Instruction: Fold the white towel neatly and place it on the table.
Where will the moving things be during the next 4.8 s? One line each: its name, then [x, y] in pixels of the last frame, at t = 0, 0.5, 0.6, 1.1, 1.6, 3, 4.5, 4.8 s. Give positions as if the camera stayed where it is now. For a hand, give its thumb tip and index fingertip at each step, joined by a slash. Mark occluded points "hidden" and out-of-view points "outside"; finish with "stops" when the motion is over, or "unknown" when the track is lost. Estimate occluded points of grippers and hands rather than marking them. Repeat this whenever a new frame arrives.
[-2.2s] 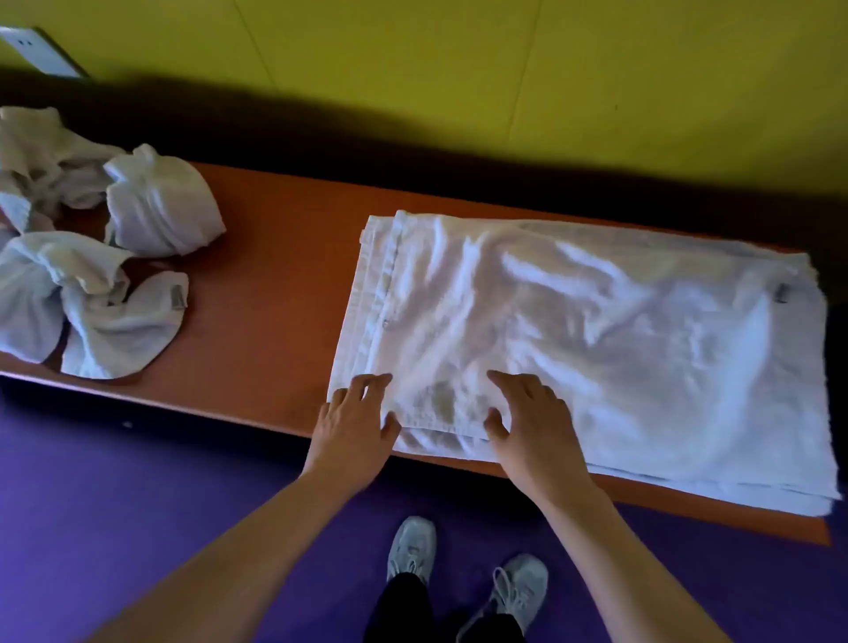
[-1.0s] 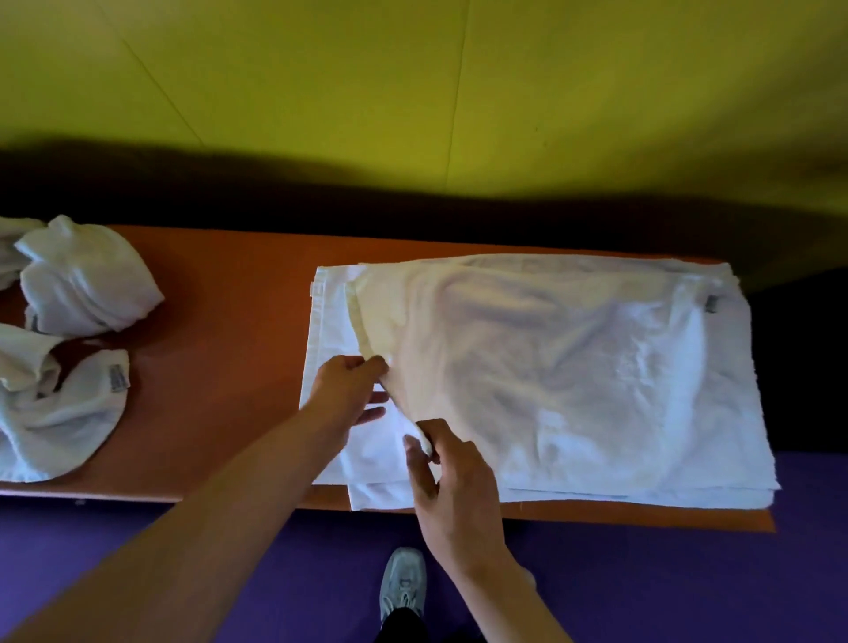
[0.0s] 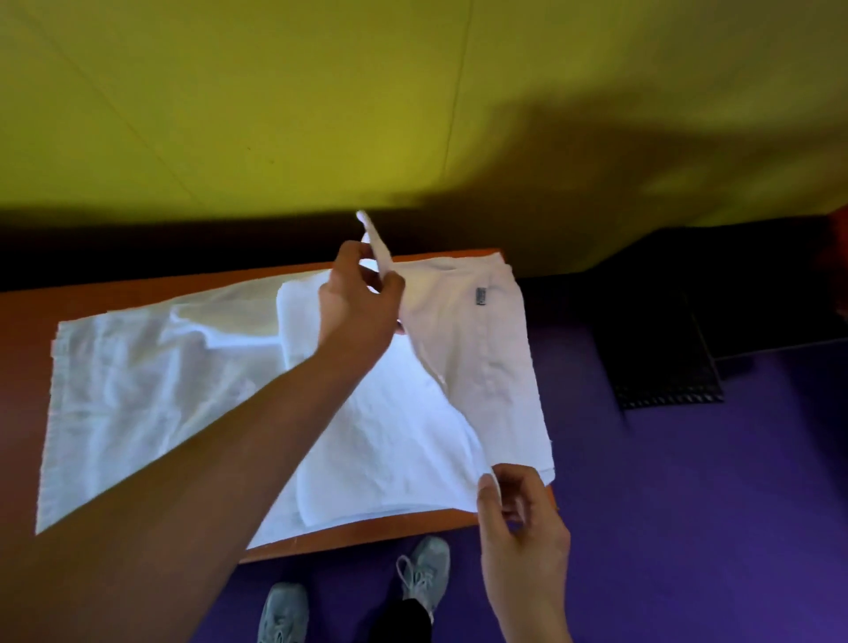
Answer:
white towel with green lettering: [417, 391] [419, 383] [413, 383] [409, 388] [411, 411] [395, 346] [454, 340] [394, 358]
left hand: [390, 272]/[382, 259] [420, 373]/[412, 341] [366, 418]/[362, 390] [318, 487]/[291, 487] [304, 543]/[296, 539] [315, 379]/[292, 380] [429, 365]/[421, 349] [361, 400]/[363, 360]
right hand: [482, 483]/[483, 478] [526, 465]/[525, 465] [519, 461]/[522, 457] [495, 459]/[502, 473] [522, 481]/[533, 473] [420, 362]/[417, 341] [496, 346]/[513, 302] [413, 389]/[399, 300]

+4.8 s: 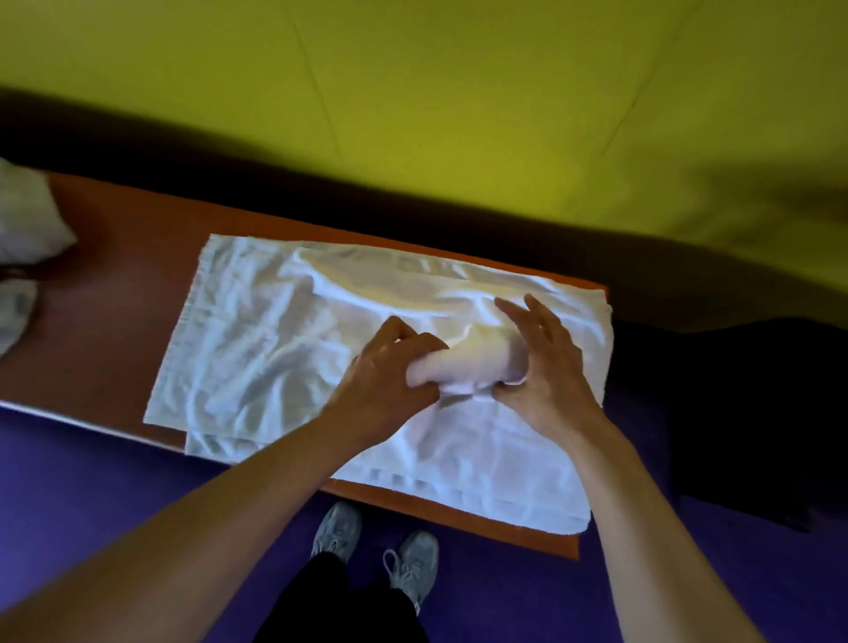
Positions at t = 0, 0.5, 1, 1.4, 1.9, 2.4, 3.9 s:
white towel with green lettering: [474, 358] [302, 359] [167, 322] [156, 254] [171, 243] stops
white towel with gray tag: [338, 358] [338, 358] [338, 358] [338, 358] [338, 358] [338, 358] [362, 364]
left hand: [437, 386]/[449, 352] [210, 353]/[198, 324] [55, 314]/[38, 293] [80, 265]/[67, 248] [108, 274]/[120, 239] [128, 315]/[151, 285] [184, 366]/[176, 359]
right hand: [482, 392]/[497, 307] [309, 327]/[311, 312] [126, 281]/[139, 244] [121, 208]/[121, 180] [135, 241]/[142, 218] [207, 318]/[216, 294] [169, 415]/[176, 406]

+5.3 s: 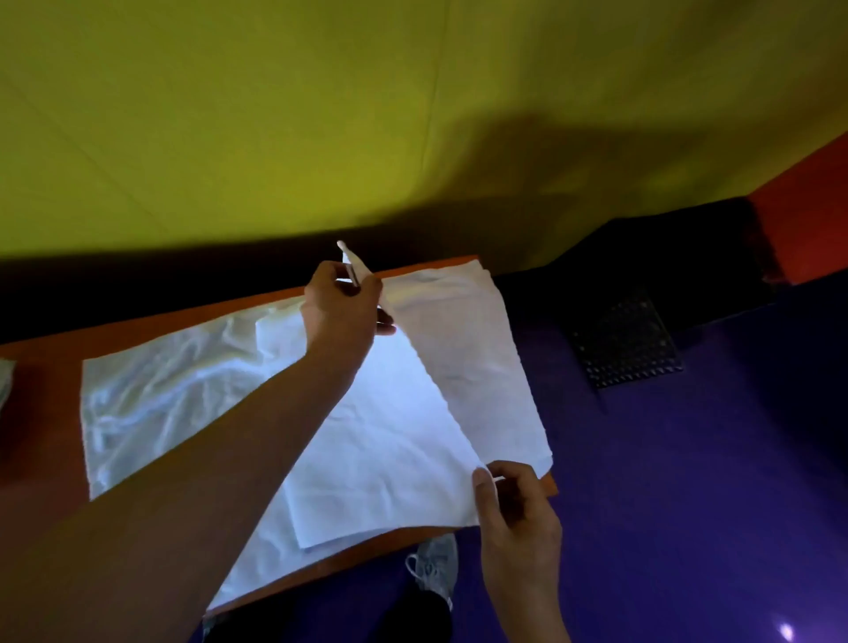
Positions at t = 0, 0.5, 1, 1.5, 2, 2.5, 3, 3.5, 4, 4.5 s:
white towel with gray tag: [404, 411] [432, 394] [420, 393] [410, 412] [406, 447] [392, 410] [377, 385] [383, 378] [409, 353] [437, 353]
left hand: [371, 282]/[362, 283] [473, 307]/[458, 300] [348, 499]/[327, 492] [326, 523]/[321, 530] [313, 585]/[310, 590] [257, 475]/[266, 468] [258, 387]/[250, 393] [295, 441]/[278, 444] [433, 405]/[418, 390] [413, 391]/[396, 388]
right hand: [479, 477]/[481, 475] [556, 430]/[555, 431] [527, 463]/[525, 468] [451, 478]/[436, 500] [524, 504]/[522, 497] [517, 387]/[526, 386] [464, 315]/[467, 308] [403, 416]/[405, 383] [391, 356]/[397, 354] [478, 354]/[491, 325]

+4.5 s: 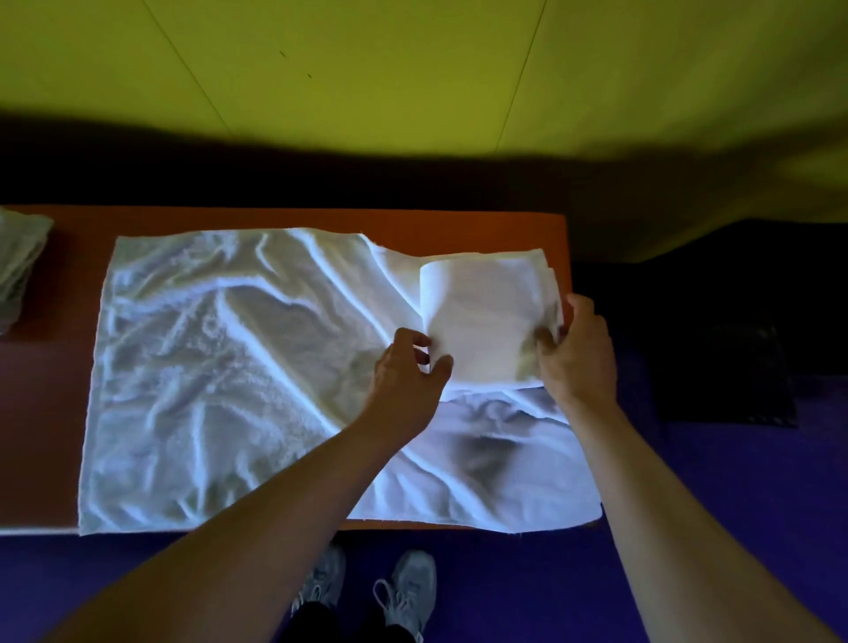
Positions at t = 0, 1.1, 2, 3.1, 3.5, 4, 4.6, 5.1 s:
white towel with gray tag: [488, 318] [354, 366] outside outside stops
plain white towel: [325, 378] [325, 378] [325, 378] [325, 378] [324, 373] [223, 353] [186, 360] [319, 392]
left hand: [448, 354]/[428, 345] [266, 398]/[270, 356] outside [33, 331]/[63, 293] [131, 286]/[107, 262] [9, 209]/[10, 205] [8, 130]/[13, 128] [360, 218]/[349, 219]
right hand: [539, 332]/[565, 300] [394, 341]/[382, 343] outside [65, 445]/[85, 433] [88, 537]/[120, 502] outside [78, 483]/[93, 474] [392, 523]/[387, 513]

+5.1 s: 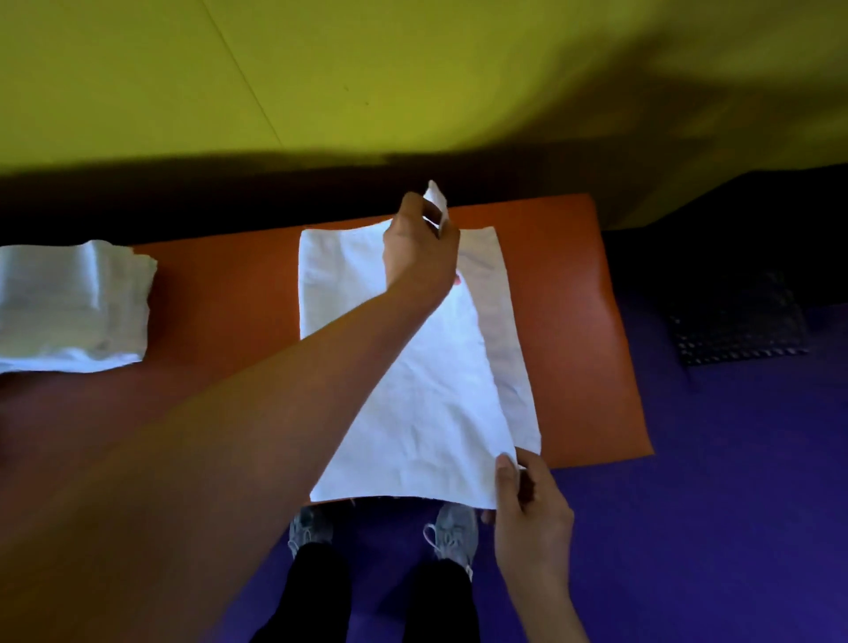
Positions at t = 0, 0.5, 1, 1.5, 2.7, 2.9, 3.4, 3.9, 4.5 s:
plain white towel: [417, 371] [422, 357] [419, 359] [408, 363] [410, 304] [408, 303] [393, 318] [436, 315] [446, 320]
left hand: [445, 223]/[435, 225] [373, 425]/[363, 404] [331, 475]/[320, 478] [290, 461]/[297, 442] [296, 276]/[290, 278] [314, 334]/[293, 331] [306, 340]/[298, 338] [467, 346]/[454, 313] [401, 375]/[404, 337]
right hand: [505, 461]/[498, 455] [532, 443]/[547, 444] [524, 459]/[535, 457] [546, 428]/[534, 409] [508, 242]/[522, 236] [449, 299]/[447, 268] [422, 350]/[425, 314] [491, 300]/[472, 317] [461, 329]/[500, 295]

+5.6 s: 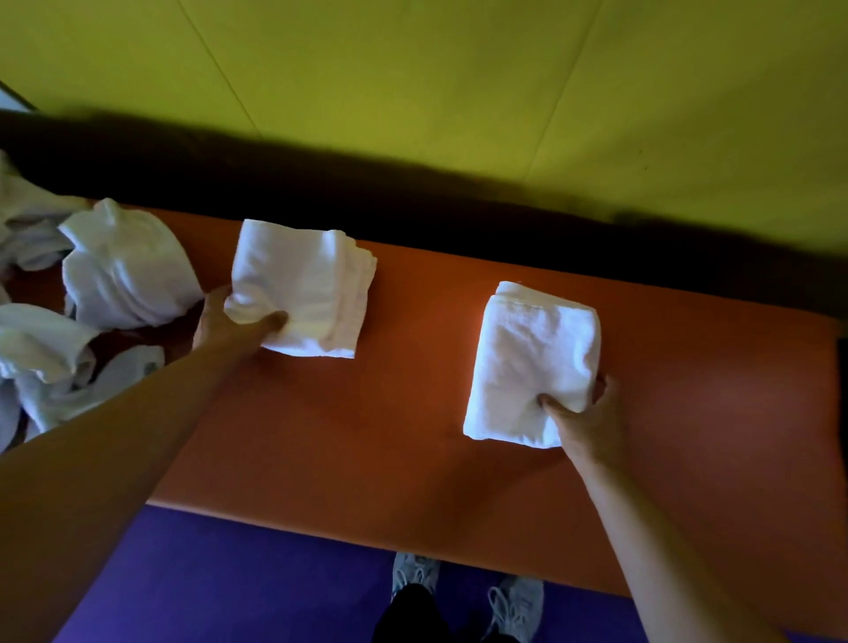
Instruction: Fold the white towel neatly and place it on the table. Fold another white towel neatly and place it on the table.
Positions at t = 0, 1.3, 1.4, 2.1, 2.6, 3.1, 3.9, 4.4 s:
white towel with gray tag: [302, 289] [623, 325] stops
plain white towel: [533, 367] [771, 373] [774, 373] [802, 382] [802, 382] hidden hidden hidden
crumpled white towel: [129, 268] [129, 268] [129, 268] [129, 268] [129, 268] [129, 268] [109, 267] [170, 330]
left hand: [287, 315]/[235, 289] [645, 353]/[586, 323] [643, 356]/[582, 325] [590, 434]/[573, 376] [148, 502]/[146, 436] [43, 446]/[30, 403] [29, 375]/[32, 336] [82, 328]/[79, 262]
right hand: [538, 395]/[593, 373] [808, 400]/[833, 385] [807, 400]/[840, 385] [698, 423]/[707, 366] [268, 444]/[287, 375] [133, 369]/[144, 326] [106, 308]/[129, 260] [199, 341]/[172, 313]

